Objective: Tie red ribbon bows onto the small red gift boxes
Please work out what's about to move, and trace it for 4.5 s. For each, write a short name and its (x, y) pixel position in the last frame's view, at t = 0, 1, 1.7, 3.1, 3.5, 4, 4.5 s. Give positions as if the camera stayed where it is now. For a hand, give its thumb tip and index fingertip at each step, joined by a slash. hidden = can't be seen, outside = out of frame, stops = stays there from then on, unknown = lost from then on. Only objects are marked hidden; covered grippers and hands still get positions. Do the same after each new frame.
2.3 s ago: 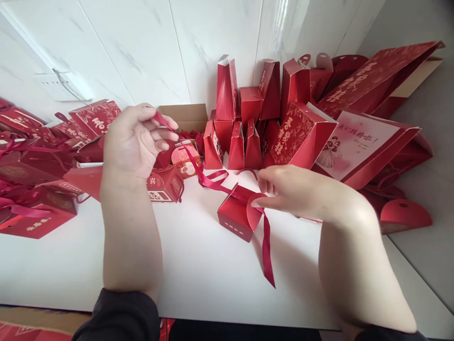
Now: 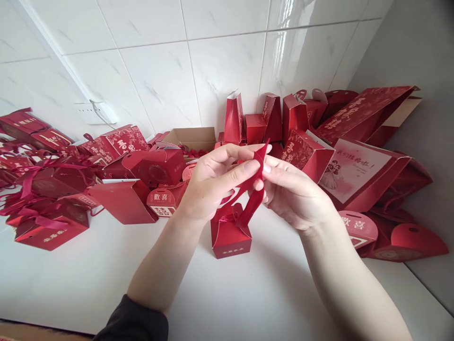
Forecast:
small red gift box: (231, 234) (231, 234) (231, 234) (231, 234) (231, 234) (233, 244) (232, 242)
red satin ribbon: (251, 197) (244, 192) (248, 190) (234, 165) (233, 169) (246, 175) (246, 177)
left hand: (265, 161)/(255, 164) (257, 158)/(243, 157) (263, 163)/(258, 173) (244, 137)/(243, 149) (234, 134)/(232, 146) (259, 149)/(252, 163) (259, 156)/(254, 166)
right hand: (256, 163)/(255, 176) (251, 168)/(255, 174) (258, 160)/(262, 169) (255, 162)/(244, 174) (248, 212)/(230, 217) (252, 224)/(248, 228) (255, 227)/(248, 229)

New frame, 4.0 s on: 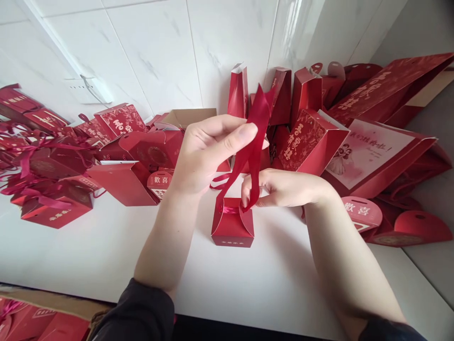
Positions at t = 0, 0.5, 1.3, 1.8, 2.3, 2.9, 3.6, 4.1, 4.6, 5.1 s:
small red gift box: (233, 224) (232, 223) (226, 229) (227, 233) (227, 232) (230, 219) (224, 223) (224, 223) (267, 211) (260, 199)
red satin ribbon: (250, 152) (250, 154) (242, 147) (248, 149) (251, 149) (242, 148) (252, 163) (258, 139) (289, 117) (280, 122)
left hand: (268, 118)/(256, 138) (267, 127)/(258, 142) (249, 111)/(250, 128) (256, 119)/(256, 134) (262, 124)/(261, 136) (250, 121)/(253, 130) (269, 132)/(266, 145) (258, 151)/(262, 164) (261, 195)/(260, 194) (258, 182)/(257, 174)
right hand: (252, 207)/(248, 210) (255, 209)/(248, 211) (244, 210)/(230, 203) (242, 226)/(227, 215) (228, 219)/(228, 218) (228, 202)/(232, 207) (288, 122)/(273, 141) (277, 78)/(272, 107) (311, 48)/(292, 98) (291, 64)/(285, 97)

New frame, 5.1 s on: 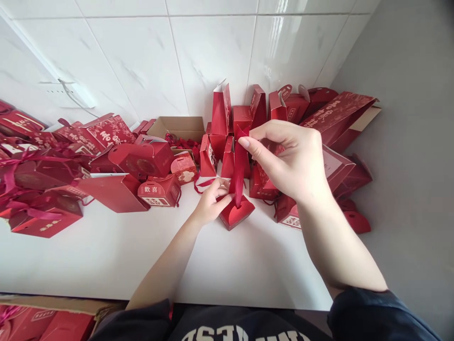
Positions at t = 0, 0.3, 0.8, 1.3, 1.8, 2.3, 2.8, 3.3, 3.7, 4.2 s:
small red gift box: (236, 210) (236, 214) (234, 221) (224, 206) (225, 216) (229, 223) (227, 226) stops
red satin ribbon: (240, 170) (236, 173) (238, 172) (236, 165) (231, 176) (226, 199) (234, 201) (227, 207) (229, 205) (230, 202)
left hand: (236, 195)/(235, 188) (240, 211)/(237, 196) (237, 214)/(238, 209) (227, 198)/(225, 198) (229, 210)/(226, 209) (233, 217)/(230, 216) (230, 219)/(230, 216) (227, 226)/(229, 221) (232, 225)/(234, 220) (225, 227)/(235, 218)
right hand: (243, 139)/(245, 150) (236, 134)/(242, 148) (243, 140)/(247, 152) (248, 136)/(252, 150) (237, 144)/(243, 155) (233, 179)/(230, 179) (243, 210)/(235, 207) (232, 218)/(229, 219) (232, 223)/(231, 223) (232, 218)/(233, 217)

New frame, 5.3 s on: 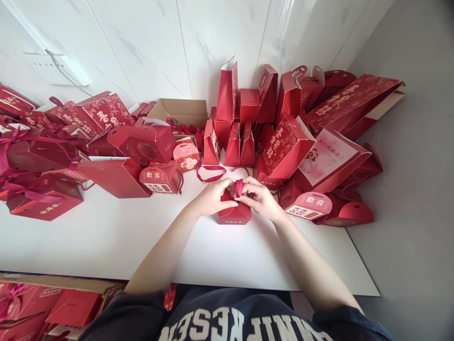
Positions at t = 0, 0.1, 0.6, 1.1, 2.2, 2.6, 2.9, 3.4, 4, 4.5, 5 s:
left hand: (238, 204)/(235, 195) (238, 204)/(235, 196) (237, 208)/(233, 200) (238, 211)/(235, 203) (234, 201)/(236, 204) (237, 198)/(236, 203) (238, 196)/(235, 203) (238, 197)/(236, 203) (236, 201)/(236, 207) (241, 191)/(238, 205) (241, 188)/(238, 204)
right hand: (238, 198)/(236, 198) (238, 198)/(236, 198) (239, 200)/(238, 201) (240, 204)/(238, 203) (240, 201)/(241, 200) (239, 201)/(244, 190) (241, 201)/(246, 192) (243, 195)/(249, 188) (231, 187)/(232, 188) (235, 182)/(232, 178) (253, 188)/(257, 179)

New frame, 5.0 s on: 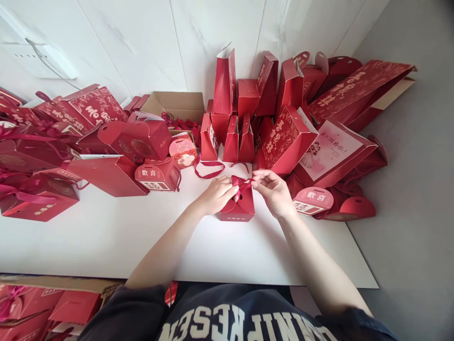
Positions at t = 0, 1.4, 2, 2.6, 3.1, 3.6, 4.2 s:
red satin ribbon: (240, 186) (248, 200) (246, 202) (239, 190) (239, 189) (239, 189) (242, 199)
left hand: (239, 186)/(237, 202) (241, 190)/(239, 202) (240, 189)/(240, 201) (239, 189)/(240, 202) (241, 190)/(235, 200) (240, 192)/(230, 200) (239, 199)/(235, 201)
right hand: (252, 185)/(255, 175) (251, 186)/(254, 191) (244, 198)/(244, 197) (247, 195)/(245, 196) (244, 211)/(241, 211) (244, 212)/(240, 211) (250, 196)/(244, 197)

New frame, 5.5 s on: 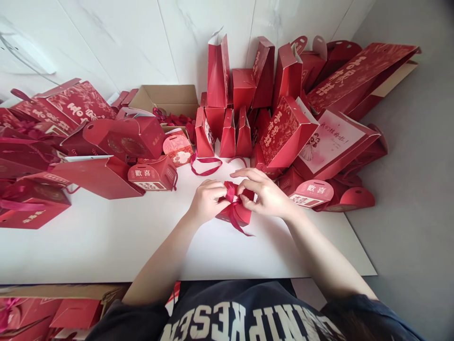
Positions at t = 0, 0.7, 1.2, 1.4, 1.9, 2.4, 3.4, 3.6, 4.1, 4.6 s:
red satin ribbon: (232, 197) (235, 199) (233, 199) (231, 199) (235, 195) (240, 196) (230, 194) (230, 194) (226, 192) (213, 210)
left hand: (232, 195)/(227, 203) (231, 197)/(229, 205) (231, 197)/(228, 205) (231, 197)/(225, 205) (229, 196)/(223, 205) (231, 196)/(222, 203) (229, 203)/(226, 203) (225, 204)/(221, 206) (217, 195)/(215, 191) (165, 182)/(187, 176)
right hand: (244, 198)/(239, 197) (251, 200)/(245, 197) (247, 203)/(245, 201) (249, 197)/(253, 200) (254, 194)/(260, 208) (261, 182)/(256, 189) (245, 194)/(250, 198) (247, 194)/(252, 199) (247, 195)/(252, 198) (246, 199)/(247, 199)

